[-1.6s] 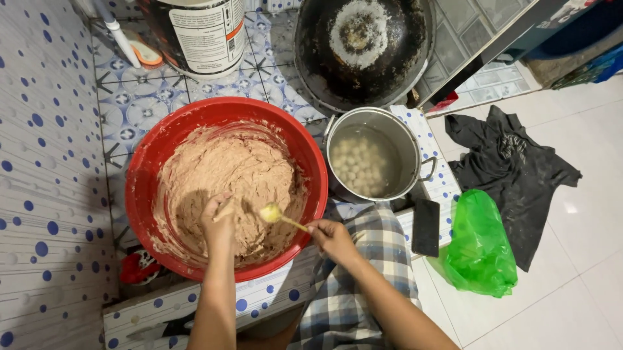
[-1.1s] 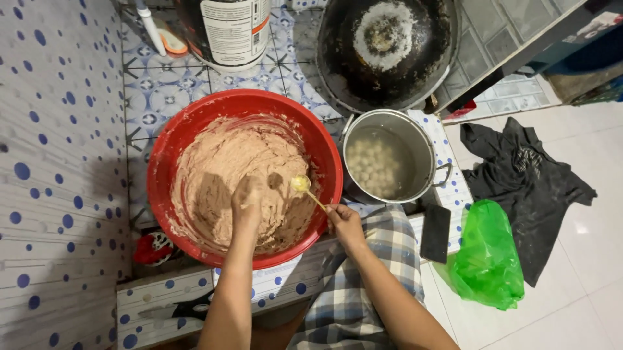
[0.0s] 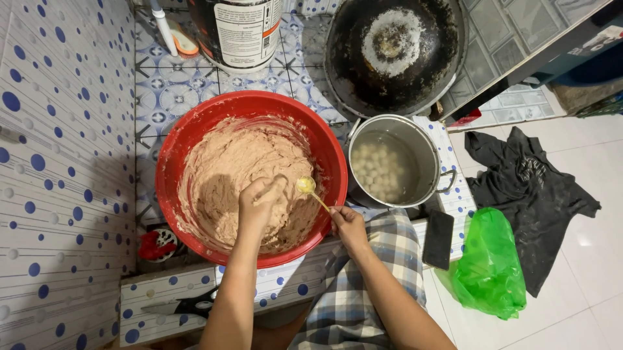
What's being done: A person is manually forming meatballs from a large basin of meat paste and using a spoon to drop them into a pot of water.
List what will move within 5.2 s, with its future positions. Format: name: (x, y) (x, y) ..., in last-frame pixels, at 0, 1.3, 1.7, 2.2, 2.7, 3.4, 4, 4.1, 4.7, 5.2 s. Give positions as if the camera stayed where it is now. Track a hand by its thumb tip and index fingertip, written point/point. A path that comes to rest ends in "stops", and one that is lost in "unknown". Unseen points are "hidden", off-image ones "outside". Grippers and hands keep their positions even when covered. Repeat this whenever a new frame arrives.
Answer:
gold metal spoon: (315, 196) (315, 196) (315, 196) (319, 188) (299, 186) (299, 208) (381, 174) (379, 177) (377, 185) (394, 164)
pale pink meatball: hidden (268, 190) (268, 189) (269, 188) (272, 193) (281, 203) (370, 169) hidden hidden hidden
left hand: (283, 183)/(282, 186) (284, 202)/(282, 194) (294, 195)/(288, 179) (286, 193)/(283, 186) (290, 204)/(284, 192) (286, 210)/(279, 209) (282, 210)/(279, 209) (282, 211)/(279, 210) (279, 218)/(278, 211) (269, 212)/(271, 208)
right hand: (332, 212)/(327, 209) (332, 211)/(327, 210) (332, 211)/(327, 210) (339, 208)/(332, 205) (329, 211)/(322, 204) (324, 223)/(315, 223) (397, 188)/(396, 188) (394, 187)/(392, 185) (394, 189)/(392, 188) (407, 175)/(406, 177)

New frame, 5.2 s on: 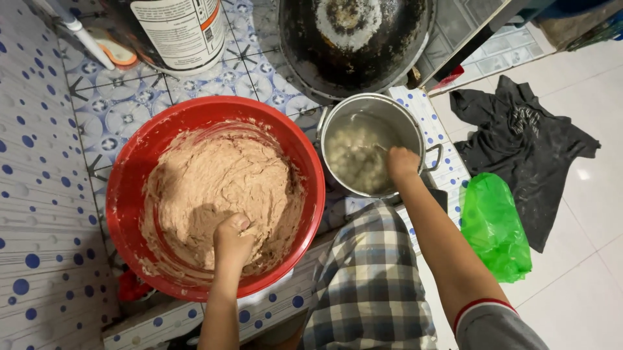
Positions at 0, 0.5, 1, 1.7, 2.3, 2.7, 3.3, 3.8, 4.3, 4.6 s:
gold metal spoon: (382, 149) (383, 163) (411, 105) (380, 155) (273, 243) (280, 238) (290, 210) stops
left hand: (247, 232)/(250, 227) (245, 233)/(245, 228) (210, 234)/(194, 219) (180, 221)/(169, 195) (229, 212)/(227, 190) (252, 212)/(248, 209) (221, 210)/(209, 199) (227, 206)/(230, 201) (243, 218)/(240, 217) (236, 210)/(239, 204)
right hand: (396, 159)/(396, 161) (403, 166)/(404, 169) (428, 144)/(425, 129) (402, 176)/(392, 167) (294, 246)/(286, 251) (298, 242)/(292, 247) (314, 224)/(304, 223) stops

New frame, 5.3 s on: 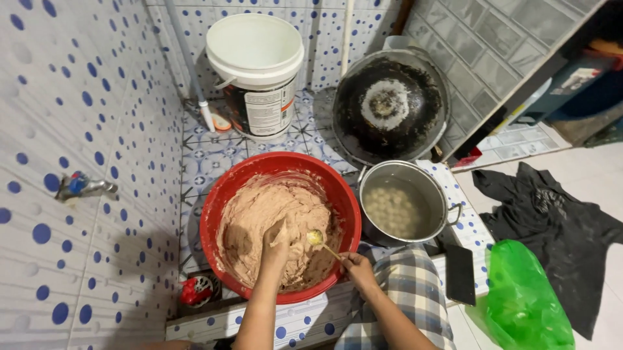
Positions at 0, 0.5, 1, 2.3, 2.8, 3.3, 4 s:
gold metal spoon: (326, 246) (326, 247) (326, 247) (303, 228) (314, 250) (395, 220) (328, 246)
pale pink meatball: (284, 231) (286, 230) hidden (286, 232) (298, 242) (384, 216) hidden
left hand: (289, 218)/(298, 221) (297, 243)/(299, 229) (301, 236)/(292, 218) (302, 240)/(302, 231) (294, 256)/(290, 252) (296, 260)/(290, 259) (299, 247)/(287, 233)
right hand: (344, 260)/(336, 259) (344, 260)/(337, 260) (344, 260)/(337, 260) (339, 256)/(328, 238) (342, 259)/(333, 260) (408, 230)/(404, 229) (357, 269)/(348, 257)

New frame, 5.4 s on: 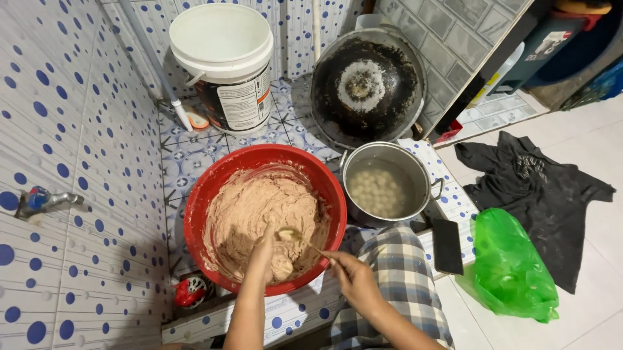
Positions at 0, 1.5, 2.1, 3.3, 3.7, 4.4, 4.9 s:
gold metal spoon: (305, 242) (306, 255) (324, 236) (328, 230) stops
left hand: (269, 222)/(287, 236) (288, 222)/(283, 219) (291, 234)/(282, 236) (291, 225)/(291, 224) (295, 235)/(288, 238) (294, 236)/(291, 238) (299, 235)/(293, 225)
right hand: (333, 266)/(323, 253) (334, 266)/(323, 266) (345, 249)/(339, 245) (346, 244)/(341, 239) stops

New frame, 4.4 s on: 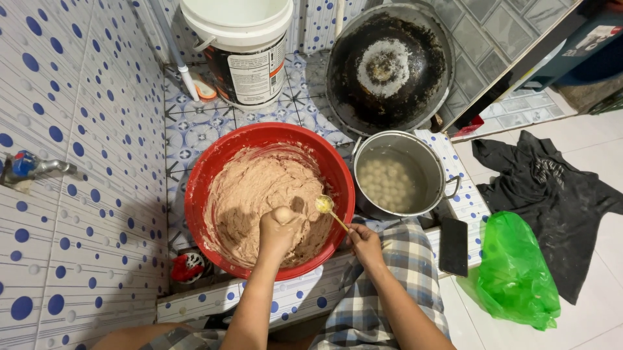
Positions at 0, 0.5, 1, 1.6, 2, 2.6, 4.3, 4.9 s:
gold metal spoon: (334, 216) (334, 215) (336, 212) (310, 205) (305, 222) (379, 191) hidden hidden
pale pink meatball: (282, 215) hidden hidden (285, 214) (287, 217) (366, 180) hidden hidden
left hand: (301, 219)/(297, 220) (307, 219)/(301, 209) (293, 202)/(297, 220) (308, 220)/(297, 216) (296, 226)/(299, 220) (286, 227)/(284, 226) (274, 225)/(268, 208) (279, 206)/(284, 213)
right hand: (352, 231)/(346, 226) (352, 230)/(346, 226) (355, 229)/(350, 224) (342, 229)/(331, 219) (334, 246)/(324, 235) (397, 210)/(391, 205) (330, 279)/(326, 259) unknown

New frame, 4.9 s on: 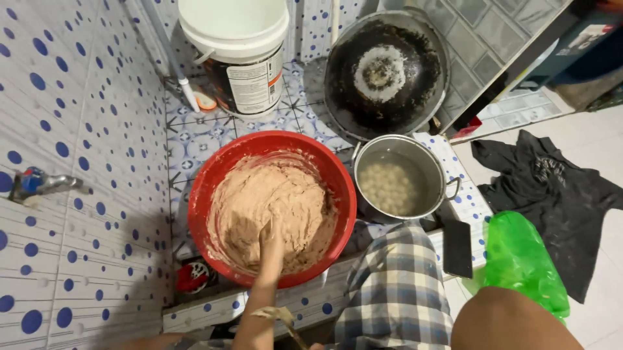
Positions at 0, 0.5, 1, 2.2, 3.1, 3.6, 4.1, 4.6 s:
gold metal spoon: hidden hidden (345, 192) (341, 208) (305, 223) (338, 219) (389, 196) (382, 185)
pale pink meatball: hidden (271, 222) hidden hidden (289, 220) (323, 211) hidden hidden
left hand: (280, 218)/(285, 224) (289, 231)/(276, 226) (294, 218)/(288, 210) (294, 207)/(291, 225) (304, 228)/(301, 220) (288, 244)/(289, 244) (281, 257)/(282, 256) (297, 250)/(296, 248)

